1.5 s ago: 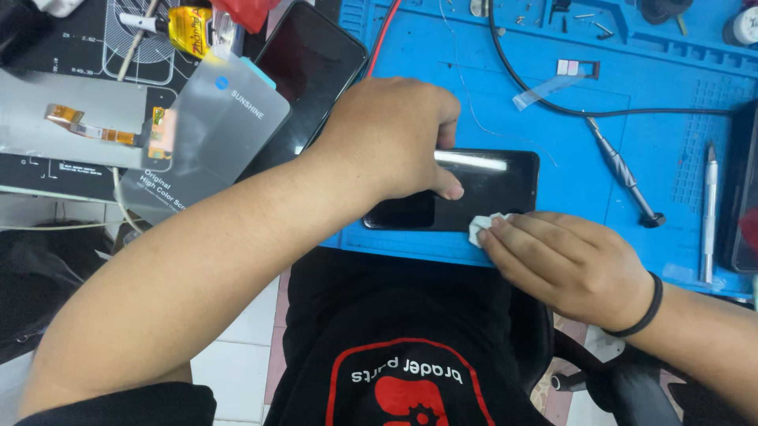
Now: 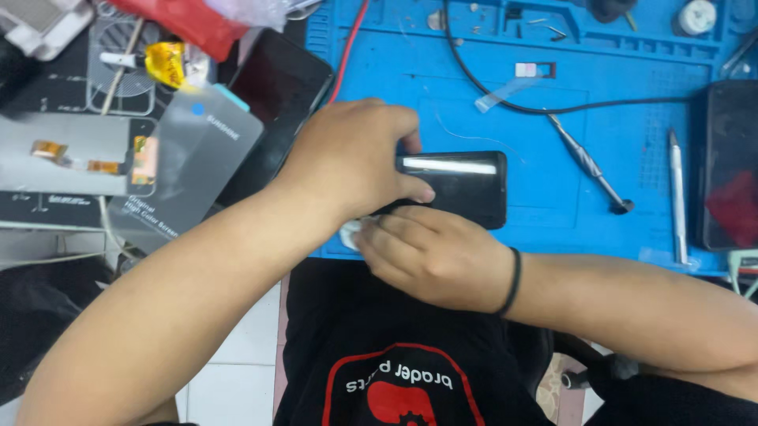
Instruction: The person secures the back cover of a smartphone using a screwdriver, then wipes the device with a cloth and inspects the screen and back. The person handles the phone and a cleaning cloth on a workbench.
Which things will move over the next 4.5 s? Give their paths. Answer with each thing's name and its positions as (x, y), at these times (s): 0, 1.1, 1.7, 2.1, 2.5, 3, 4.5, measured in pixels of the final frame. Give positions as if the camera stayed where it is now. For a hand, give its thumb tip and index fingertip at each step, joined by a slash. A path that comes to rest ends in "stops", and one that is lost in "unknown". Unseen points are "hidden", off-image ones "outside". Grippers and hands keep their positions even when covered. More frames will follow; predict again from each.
dark blue Vivo smartphone: (429, 189) (435, 216) (447, 222) (447, 220) (442, 220) (424, 221) (422, 225)
white cleaning cloth: (353, 233) (514, 175) (448, 174) (403, 179) (367, 179) (509, 255) (372, 190)
left hand: (419, 198)/(404, 150) (475, 333)/(478, 238) (480, 343)/(487, 244) (484, 338)/(487, 241) (480, 333)/(486, 238) (465, 343)/(467, 247) (464, 344)/(470, 248)
right hand: (400, 260)/(382, 240) (528, 203)/(526, 189) (447, 192)/(412, 177) (440, 195)/(397, 181) (400, 196)/(367, 185) (512, 271)/(515, 247) (433, 228)/(392, 203)

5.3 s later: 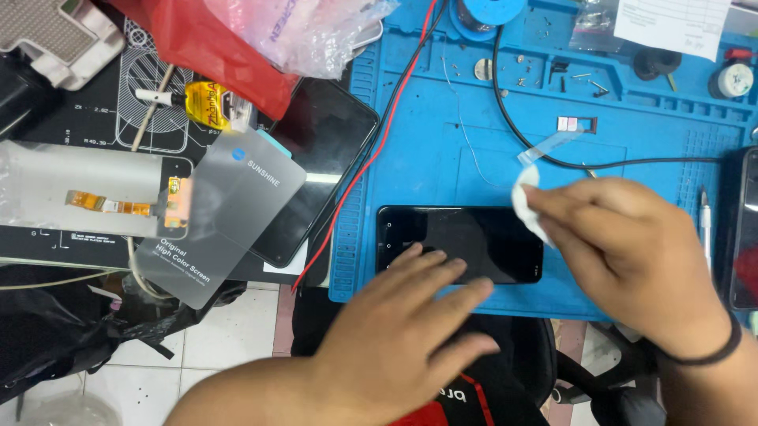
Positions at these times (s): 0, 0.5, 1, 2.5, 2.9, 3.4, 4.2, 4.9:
dark blue Vivo smartphone: (459, 244) (459, 244) (454, 241) (461, 239) (510, 140) (477, 141) (455, 192) (434, 197)
white cleaning cloth: (529, 204) (552, 272) (568, 273) (618, 208) (633, 233) stops
left hand: (490, 351)/(482, 280) (384, 228)/(407, 171) (380, 241)/(390, 174) (447, 269)/(457, 203) (521, 182)/(494, 126) (430, 70)/(476, 75) (443, 202)/(413, 140) (415, 202)/(392, 147)
right hand: (542, 229)/(518, 198) (562, 293)/(557, 269) (570, 289)/(571, 270) (611, 235)/(619, 223) (565, 240)/(603, 197) (453, 240)/(502, 150) (465, 262)/(507, 239) (445, 283)/(500, 254)

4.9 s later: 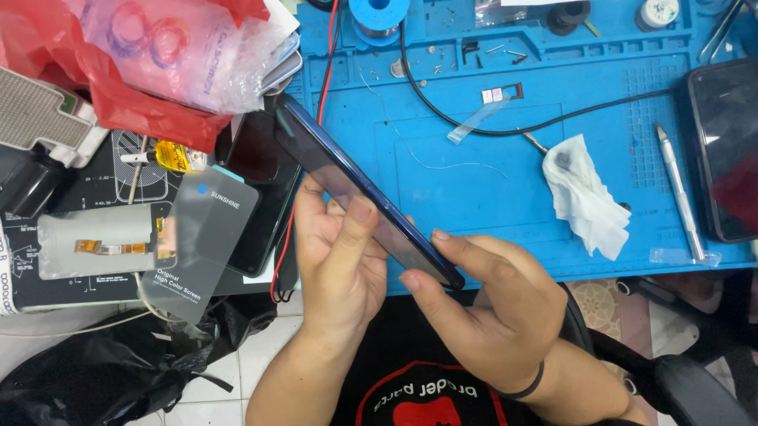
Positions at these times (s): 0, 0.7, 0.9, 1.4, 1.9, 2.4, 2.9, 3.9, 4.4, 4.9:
dark blue Vivo smartphone: (370, 193) (399, 229) (407, 230) (414, 227) (411, 233) (419, 242) (431, 241) (413, 228) stops
white cleaning cloth: (585, 196) (585, 196) (585, 196) (585, 196) (497, 223) (428, 206) (482, 214) (502, 220) (475, 275) (399, 263)
left hand: (361, 201)/(343, 158) (380, 314)/(358, 253) (423, 345)/(399, 292) (466, 384)/(443, 332) (476, 349)/(467, 251) (490, 364)/(481, 261) (500, 351)/(491, 260) (428, 276)/(429, 230) (397, 231)/(398, 196) (390, 227)/(395, 197)
right hand: (410, 270)/(447, 233) (463, 231)/(460, 213) (471, 224)/(464, 211) (521, 219)/(544, 180) (525, 255)/(500, 230) (464, 242)/(428, 212) (527, 240)/(489, 220) (533, 258)/(505, 233) (511, 295)/(481, 273) (428, 294)/(401, 258)

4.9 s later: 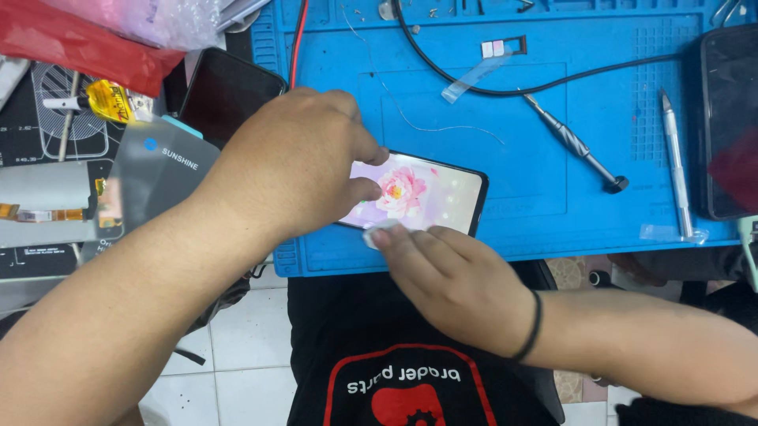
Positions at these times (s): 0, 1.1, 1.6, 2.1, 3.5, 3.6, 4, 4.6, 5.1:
dark blue Vivo smartphone: (398, 193) (410, 195) (408, 193) (411, 193) (412, 197) (415, 196) (423, 195) stops
white cleaning cloth: (380, 234) (393, 242) (362, 140) (320, 163) (337, 164) (329, 185) (323, 202) (314, 205) (341, 216)
left hand: (371, 196)/(376, 162) (434, 153)/(360, 187) (476, 318)/(481, 234) (477, 315)/(482, 242) (482, 324)/(484, 245) (484, 325)/(485, 246) (483, 329)/(486, 263) (484, 325)/(486, 270) (466, 387)/(490, 357)
right hand: (410, 267)/(382, 229) (443, 280)/(408, 246) (416, 161)/(374, 146) (368, 190)/(329, 169) (389, 193)/(346, 164) (386, 202)/(341, 181) (354, 220)/(320, 194) (367, 233)/(324, 203) (402, 249)/(359, 216)

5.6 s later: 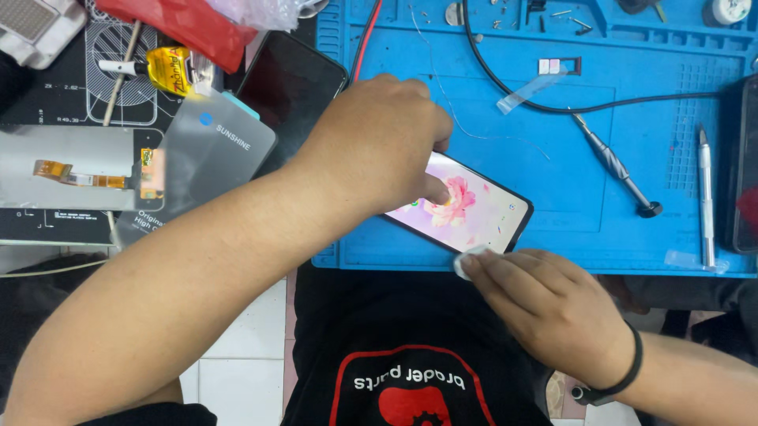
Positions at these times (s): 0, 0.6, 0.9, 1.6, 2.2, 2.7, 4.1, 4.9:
dark blue Vivo smartphone: (448, 198) (439, 199) (432, 200) (437, 202) (429, 208) (436, 187) (444, 210) (438, 211)
white cleaning cloth: (470, 262) (496, 273) (506, 264) (692, 139) (705, 137) stops
left hand: (436, 202)/(425, 156) (424, 199)/(419, 149) (446, 282)/(441, 231) (446, 303)/(441, 271) (363, 286)/(352, 239) (439, 265)/(423, 198) (444, 262)/(444, 226) (430, 241)/(433, 196)
right hand: (492, 289)/(459, 258) (525, 305)/(498, 279) (502, 282)/(496, 253) (658, 177)/(663, 159) (466, 291)/(492, 197) (530, 273)/(530, 213) (503, 267)/(522, 246) (477, 266)/(507, 230)

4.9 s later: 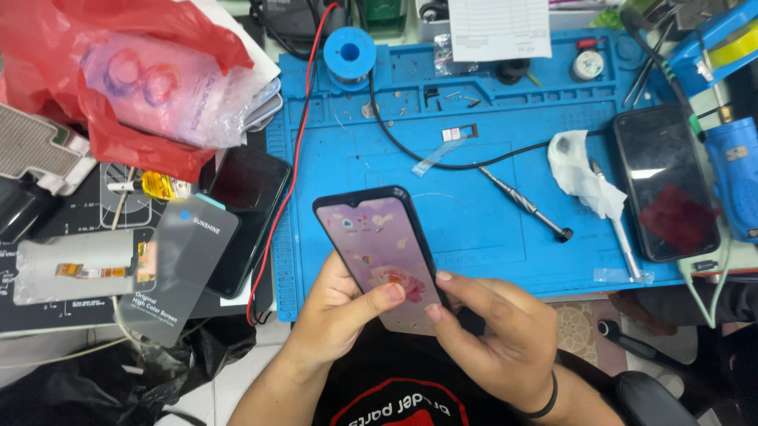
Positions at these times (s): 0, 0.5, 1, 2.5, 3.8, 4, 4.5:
dark blue Vivo smartphone: (384, 263) (429, 273) (366, 240) (339, 252) (282, 242) (263, 245) (244, 256)
left hand: (392, 289)/(391, 250) (403, 285)/(401, 248) (411, 305)/(333, 183) (376, 314)/(315, 182) (270, 251)/(232, 168) (273, 252)/(263, 172) (293, 277)/(258, 183)
right hand: (432, 307)/(445, 272) (453, 286)/(474, 247) (393, 301)/(415, 265) (370, 324)/(354, 253) (354, 300)/(348, 255) (344, 297)/(347, 277) (369, 323)/(384, 209)

